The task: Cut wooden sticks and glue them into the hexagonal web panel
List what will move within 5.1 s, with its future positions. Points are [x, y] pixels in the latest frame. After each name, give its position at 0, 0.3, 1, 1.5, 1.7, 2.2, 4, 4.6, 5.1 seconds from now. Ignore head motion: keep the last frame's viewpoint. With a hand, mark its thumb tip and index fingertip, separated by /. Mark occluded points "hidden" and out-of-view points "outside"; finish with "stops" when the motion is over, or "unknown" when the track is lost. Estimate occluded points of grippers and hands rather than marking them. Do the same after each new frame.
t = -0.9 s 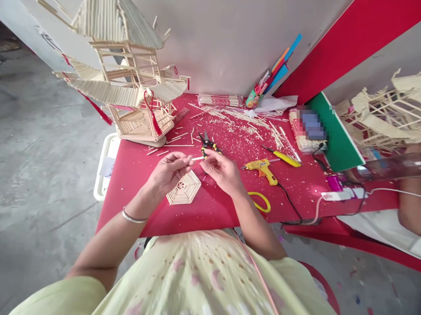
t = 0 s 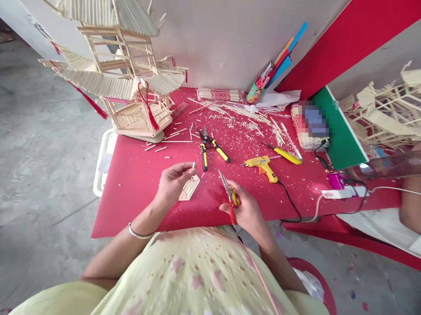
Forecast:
scissors with red and yellow handles: [230, 196] [205, 179] [202, 173] [201, 170] [200, 168] [222, 178] [229, 187] stops
yellow utility knife: [285, 155] [285, 155] [285, 155] [285, 155] [285, 155] [285, 155] hidden [236, 157] [235, 158]
short wooden stick: [193, 166] [190, 165] [189, 159] [190, 151] [188, 147] [182, 153] [229, 155] [212, 154] [209, 154]
left hand: [196, 171]/[194, 166] [195, 169]/[194, 165] [192, 162]/[194, 162] [195, 159]/[196, 157] [193, 157]/[194, 154] [186, 155]/[184, 151] [234, 155]/[231, 156] [217, 151]/[216, 152] [216, 152]/[214, 155]
right hand: [221, 202]/[226, 180] [204, 187]/[205, 168] [202, 183]/[201, 164] [201, 178]/[199, 164] [199, 174]/[197, 165] [219, 183]/[221, 171] unknown

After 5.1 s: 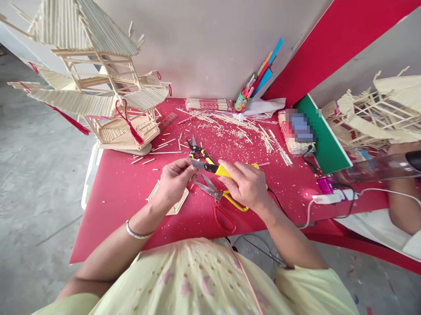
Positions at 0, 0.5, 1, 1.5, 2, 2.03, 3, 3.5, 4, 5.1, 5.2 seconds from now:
yellow utility knife: [220, 170] [238, 147] [237, 152] stops
short wooden stick: [193, 168] [190, 173] [164, 167] [164, 176] [167, 177] [167, 178] [169, 178] [169, 179] [169, 179] [169, 198] [169, 198]
hexagonal stick web panel: [168, 198] [168, 198] [168, 198] [168, 198] [168, 198] [168, 198] [168, 198] [168, 198] [168, 198] [168, 219] [168, 220]
left hand: [199, 166]/[199, 168] [192, 168]/[190, 171] [162, 166]/[162, 167] [159, 176]/[159, 178] [159, 178]/[159, 180] [160, 178]/[160, 181] [162, 178]/[159, 180] [163, 179]/[160, 181] [162, 180]/[160, 182] [160, 199]/[157, 201] [159, 198]/[156, 201]
right hand: [221, 178]/[218, 161] [237, 147]/[239, 141] [167, 176]/[167, 173] [167, 177]/[168, 178] [173, 175]/[173, 176] [174, 175]/[173, 176] [175, 177]/[178, 177] [176, 177]/[178, 177] [176, 178]/[177, 177] [176, 197]/[176, 196] [176, 196]/[176, 196]

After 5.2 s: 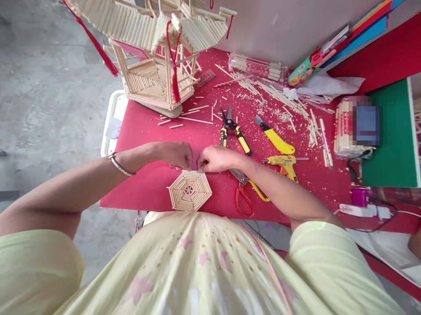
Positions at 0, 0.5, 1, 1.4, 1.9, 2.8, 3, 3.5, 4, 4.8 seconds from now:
scissors with red and yellow handles: [243, 182] [243, 182] [243, 182] [243, 182] [245, 182] [220, 169] [218, 166] [214, 164] [229, 165] [225, 176]
short wooden stick: [195, 171] [195, 171] [195, 172] [195, 172] [199, 145] [202, 151] [201, 150] [195, 150] [194, 145] [201, 155]
left hand: [186, 170]/[183, 171] [187, 170]/[184, 172] [187, 170]/[185, 173] [188, 172]/[184, 173] [201, 156]/[195, 155] [209, 153]/[204, 153] [210, 153]/[203, 156] [205, 150]/[199, 154] [197, 144]/[196, 144] [207, 157]/[204, 153]
right hand: [202, 171]/[201, 171] [205, 170]/[202, 171] [204, 170]/[202, 172] [205, 167]/[203, 169] [251, 203]/[254, 185] [213, 183]/[222, 160] [213, 181]/[219, 159] [207, 177]/[213, 159] [221, 175]/[229, 158] [215, 190]/[226, 165]

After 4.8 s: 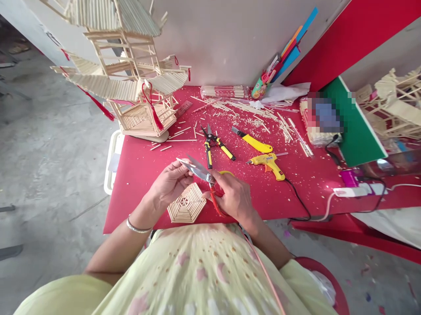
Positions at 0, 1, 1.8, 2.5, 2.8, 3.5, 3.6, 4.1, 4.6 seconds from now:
scissors with red and yellow handles: [210, 180] [234, 189] [245, 193] stops
short wooden stick: [185, 165] [180, 162] [186, 182] stops
left hand: [189, 166]/[188, 164] [186, 168]/[185, 166] [180, 184]/[182, 185] [181, 185]/[181, 186] [180, 186]/[181, 186] [182, 185]/[180, 186] [182, 185]/[179, 186] stops
right hand: [203, 194]/[209, 171] [230, 197]/[233, 180] [202, 202]/[197, 199] [202, 196]/[198, 190] stops

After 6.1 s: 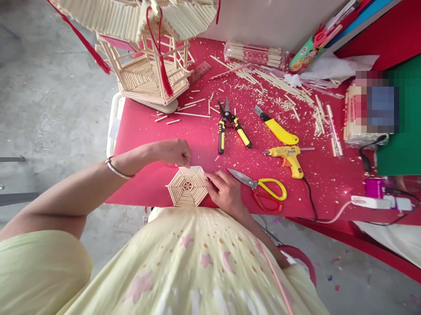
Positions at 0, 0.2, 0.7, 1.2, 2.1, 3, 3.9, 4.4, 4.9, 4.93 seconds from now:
scissors with red and yellow handles: [254, 185] [254, 185] [254, 185] [254, 185] [254, 185] [254, 185] [254, 185] [251, 185] [236, 175] [235, 174]
short wooden stick: [193, 166] [193, 167] [189, 169] [189, 169] [192, 168] [190, 165] [216, 156] [220, 159] [220, 163] [220, 163]
left hand: [186, 166]/[181, 167] [187, 167]/[182, 168] [184, 170]/[181, 170] [184, 169]/[182, 170] [186, 169]/[181, 169] [185, 168]/[180, 169] [224, 158]/[220, 152] [227, 160]/[220, 151] [222, 167]/[223, 161] [222, 167]/[223, 161]
right hand: [207, 181]/[203, 175] [207, 182]/[203, 174] [205, 183]/[203, 177] [205, 182]/[203, 176] [206, 182]/[203, 175] [207, 178]/[203, 169] [228, 178]/[226, 167] [268, 198]/[265, 178] [235, 186]/[243, 161] [235, 185]/[242, 161]

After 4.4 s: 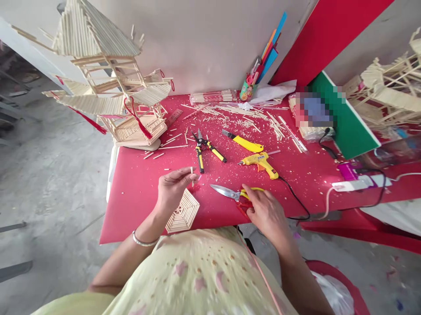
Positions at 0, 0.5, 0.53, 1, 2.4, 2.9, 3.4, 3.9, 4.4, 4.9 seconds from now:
scissors with red and yellow handles: [238, 196] [216, 188] [216, 188] [208, 186] [209, 188] [211, 189] [211, 189] [239, 192] stops
short wooden stick: [192, 175] [195, 179] [195, 179] [194, 178] [196, 177] [193, 180] [194, 180] [188, 176] [177, 181] [175, 184]
left hand: [196, 175]/[192, 169] [196, 182]/[197, 177] [196, 182]/[197, 177] [198, 180]/[197, 176] [200, 179]/[197, 175] [197, 182]/[199, 180] [197, 183]/[198, 183] [191, 179]/[189, 177] [171, 180]/[172, 180] [172, 184]/[174, 186]
right hand: [252, 204]/[243, 185] [214, 196]/[214, 174] [214, 196]/[214, 174] [209, 195]/[208, 173] [213, 194]/[207, 177] [215, 196]/[207, 177] [216, 196]/[207, 183] [241, 197]/[238, 183] [183, 185]/[182, 179] [185, 183]/[179, 180]

